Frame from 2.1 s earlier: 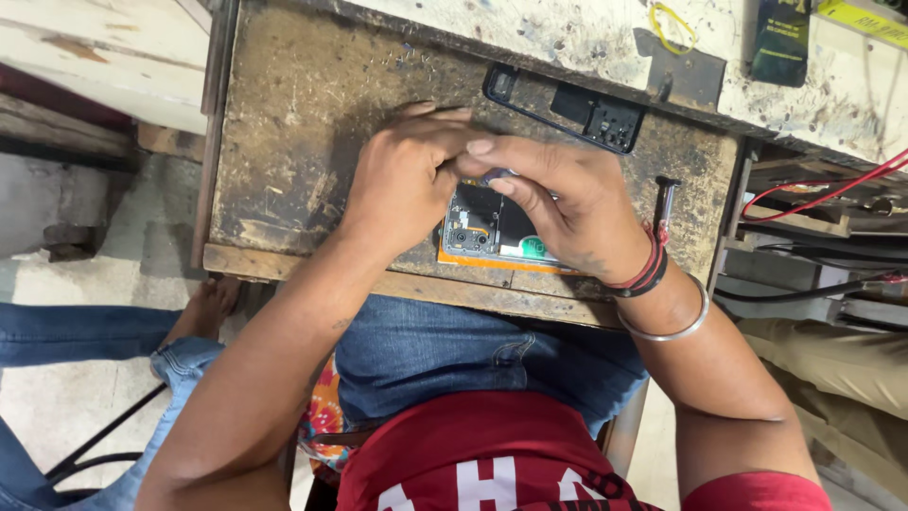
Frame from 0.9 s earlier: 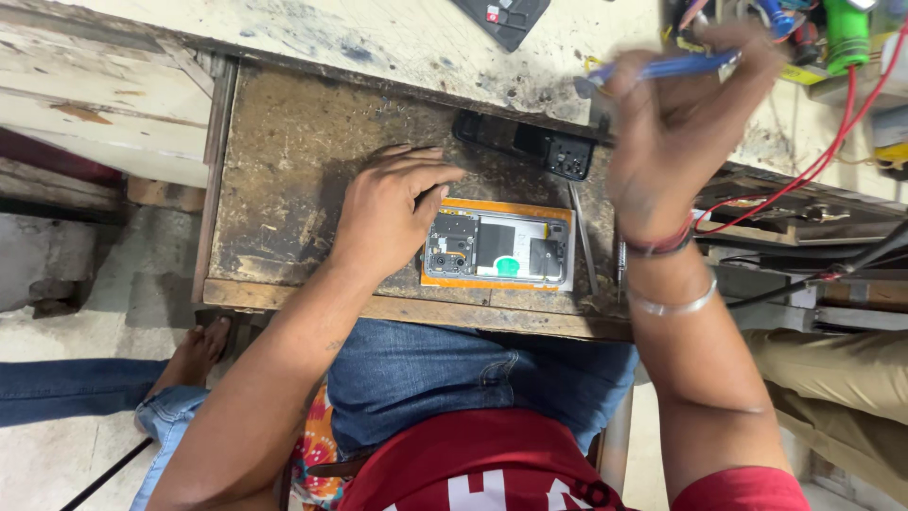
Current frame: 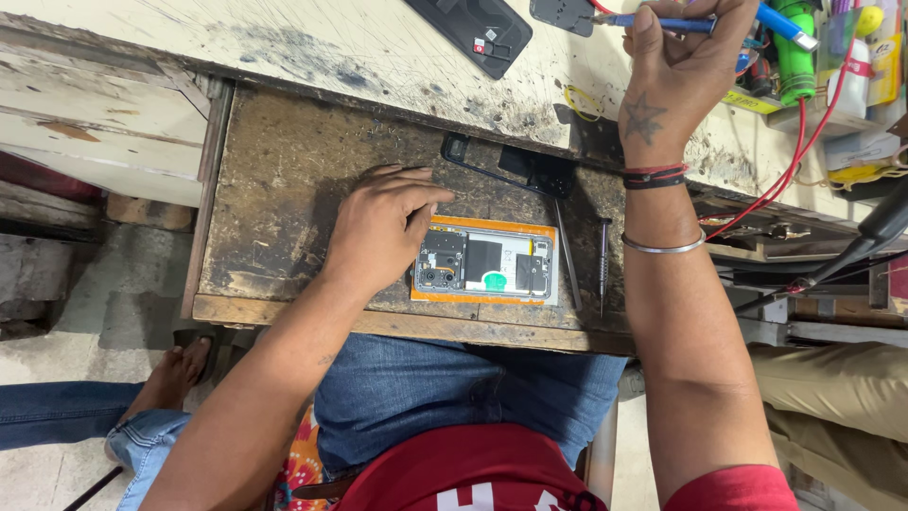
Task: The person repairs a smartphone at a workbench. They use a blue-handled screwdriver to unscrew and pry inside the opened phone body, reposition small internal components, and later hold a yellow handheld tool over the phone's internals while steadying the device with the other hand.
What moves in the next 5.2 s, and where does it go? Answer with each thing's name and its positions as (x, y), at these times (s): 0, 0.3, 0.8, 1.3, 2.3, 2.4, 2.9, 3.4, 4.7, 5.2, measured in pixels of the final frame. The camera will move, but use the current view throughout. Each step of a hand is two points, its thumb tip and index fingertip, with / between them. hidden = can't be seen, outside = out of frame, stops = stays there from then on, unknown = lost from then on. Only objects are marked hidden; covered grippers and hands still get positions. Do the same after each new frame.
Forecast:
blue-handled precision screwdriver: (657, 23) (667, 32) (575, 175) (502, 199) (502, 198) (502, 199) (502, 197) (501, 194) (506, 201) (509, 205)
left hand: (431, 206)/(448, 194) (432, 207)/(449, 191) (447, 214)/(438, 178) (441, 215)/(437, 194) (438, 212)/(435, 198) (437, 213)/(434, 198) (434, 210)/(431, 201) (437, 209)/(434, 196) (441, 213)/(437, 201) (440, 215)/(437, 204)
right hand: outside/(689, 0) (656, 14)/(706, 23) (566, 173)/(615, 170) (493, 196)/(530, 185) (493, 195)/(526, 184) (494, 197)/(527, 185) (495, 195)/(525, 184) (495, 191)/(528, 179) (496, 198)/(528, 183) (497, 205)/(532, 192)

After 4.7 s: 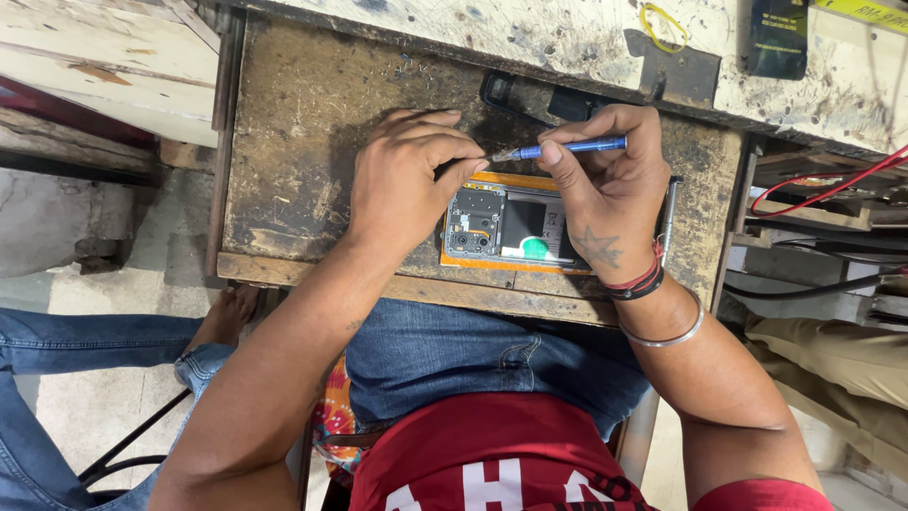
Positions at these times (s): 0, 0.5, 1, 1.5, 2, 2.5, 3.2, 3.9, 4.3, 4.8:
blue-handled precision screwdriver: (559, 149) (562, 154) (554, 143) (507, 155) (468, 174) (467, 174) (468, 166) (576, 114) (553, 130) (548, 132)
left hand: (480, 163)/(476, 149) (479, 166)/(476, 153) (466, 159)/(470, 147) (463, 159)/(471, 149) (458, 144)/(462, 134) (454, 147)/(458, 135) (455, 144)/(452, 129) (477, 154)/(468, 142) (481, 160)/(470, 151) (482, 159)/(469, 148)
right hand: (547, 146)/(588, 127) (547, 154)/(592, 138) (526, 148)/(590, 109) (481, 167)/(515, 115) (464, 184)/(457, 137) (459, 180)/(461, 137) (461, 174)/(462, 130) (558, 119)/(621, 83) (538, 131)/(588, 107) (534, 136)/(580, 113)

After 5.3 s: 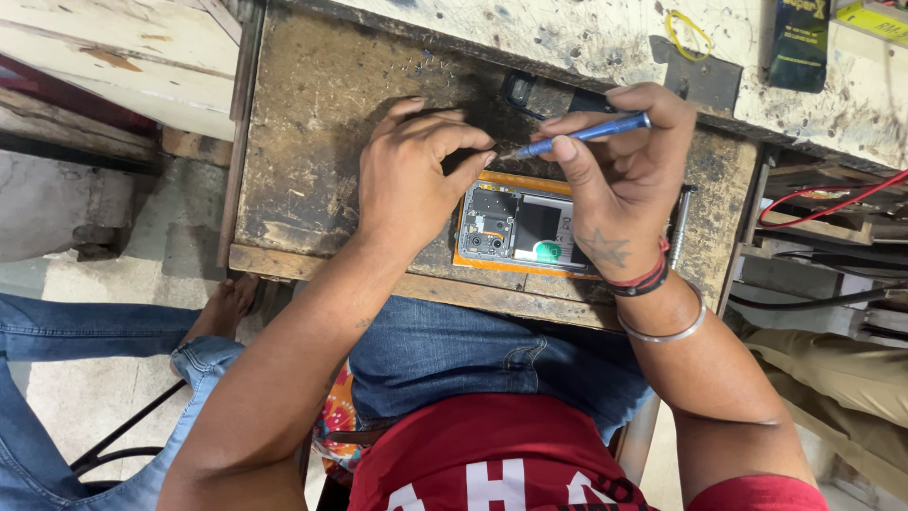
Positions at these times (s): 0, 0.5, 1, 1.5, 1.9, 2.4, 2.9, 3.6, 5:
blue-handled precision screwdriver: (579, 136) (532, 172) (510, 182) (479, 199) (498, 181) (478, 189) (479, 190) (562, 135) (532, 184)
left hand: (489, 156)/(480, 144) (481, 164)/(490, 162) (490, 165)/(496, 161) (485, 162)/(486, 151) (472, 135)/(478, 132) (472, 136)/(461, 126) (461, 141)/(456, 132) (489, 155)/(468, 139) (478, 152)/(477, 138)
right hand: (558, 141)/(615, 109) (501, 185)/(540, 126) (496, 194)/(514, 138) (477, 202)/(474, 167) (476, 194)/(488, 148) (472, 197)/(472, 152) (472, 205)/(469, 148) (542, 140)/(600, 106) (503, 201)/(536, 135)

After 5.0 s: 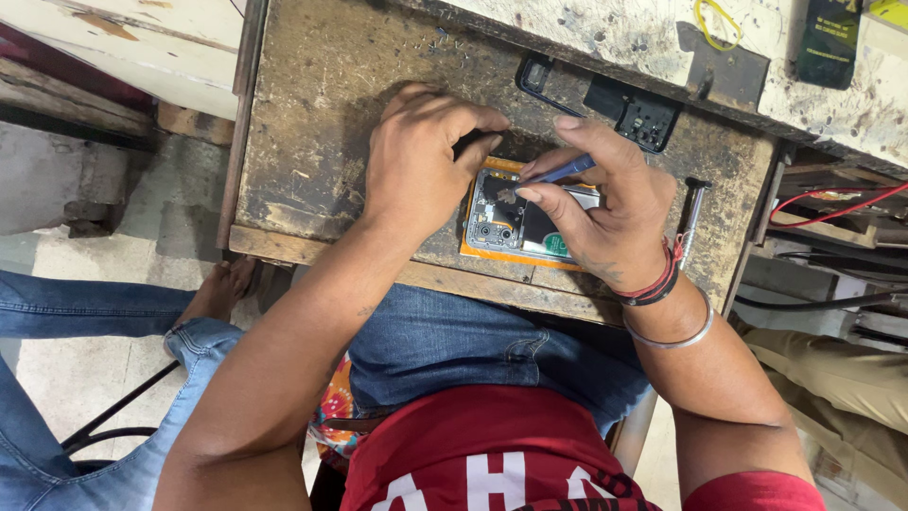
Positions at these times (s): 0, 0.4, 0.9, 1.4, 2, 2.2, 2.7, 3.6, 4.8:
blue-handled precision screwdriver: (555, 173) (541, 176) (495, 204) (508, 187) (499, 198) (498, 196) (532, 176) (598, 117) (624, 124)
left hand: (496, 138)/(496, 124) (500, 143)/(498, 128) (503, 147)/(500, 131) (501, 149)/(502, 136) (500, 142)/(502, 131) (497, 147)/(499, 133) (495, 148)/(499, 128) (513, 170)/(513, 135) (519, 162)/(513, 118)
right hand: (522, 190)/(563, 122) (515, 190)/(554, 123) (503, 208)/(502, 183) (495, 214)/(497, 173) (498, 203)/(495, 162) (494, 206)/(497, 162) (520, 183)/(544, 132) (586, 108)/(642, 81) (606, 115)/(676, 96)

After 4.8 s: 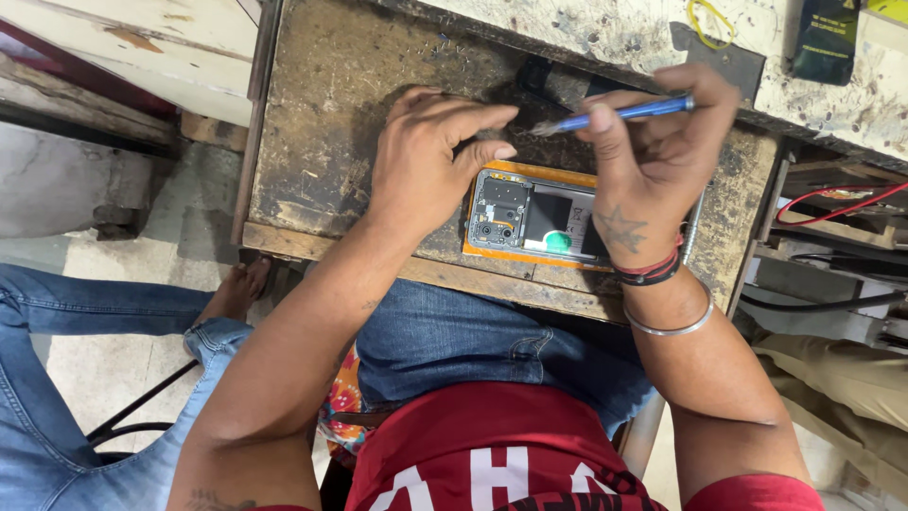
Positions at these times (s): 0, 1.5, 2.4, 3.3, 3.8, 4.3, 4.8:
blue-handled precision screwdriver: (614, 115) hidden hidden (520, 192) outside outside outside
left hand: (515, 153)/(509, 111) (512, 174)/(507, 129) (513, 171)/(507, 128) (510, 173)/(511, 131) (513, 170)/(508, 128) (514, 169)/(509, 127) (520, 161)/(515, 105)
right hand: (597, 107)/(664, 87) (480, 235)/(468, 217) (483, 231)/(470, 201) (512, 207)/(529, 165) outside outside outside

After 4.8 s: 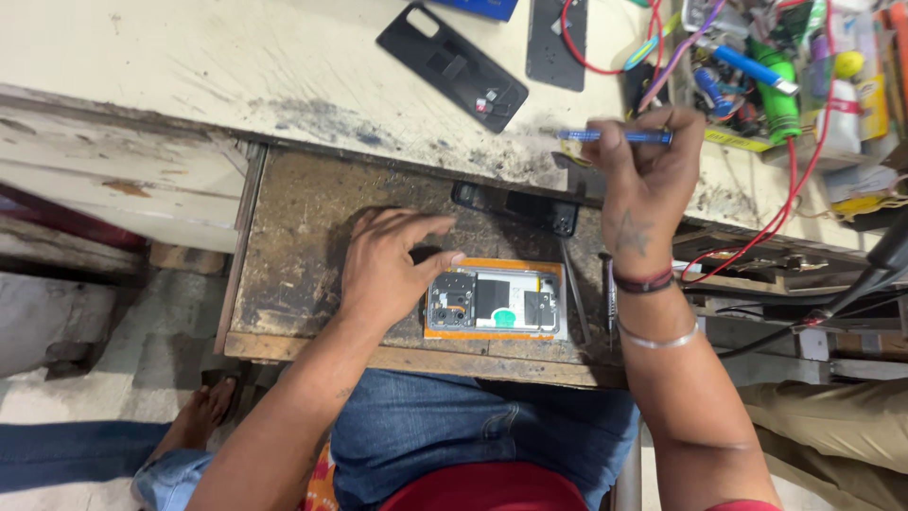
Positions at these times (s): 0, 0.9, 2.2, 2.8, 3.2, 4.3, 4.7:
blue-handled precision screwdriver: (610, 136) (518, 219) (506, 261) (464, 299) hidden hidden hidden
right hand: (611, 127)/(646, 125) (519, 211)/(544, 199) (493, 263)/(528, 229) (454, 310)/(463, 274) (452, 332)/(439, 317) (450, 335)/(426, 316) (442, 331)/(422, 314)

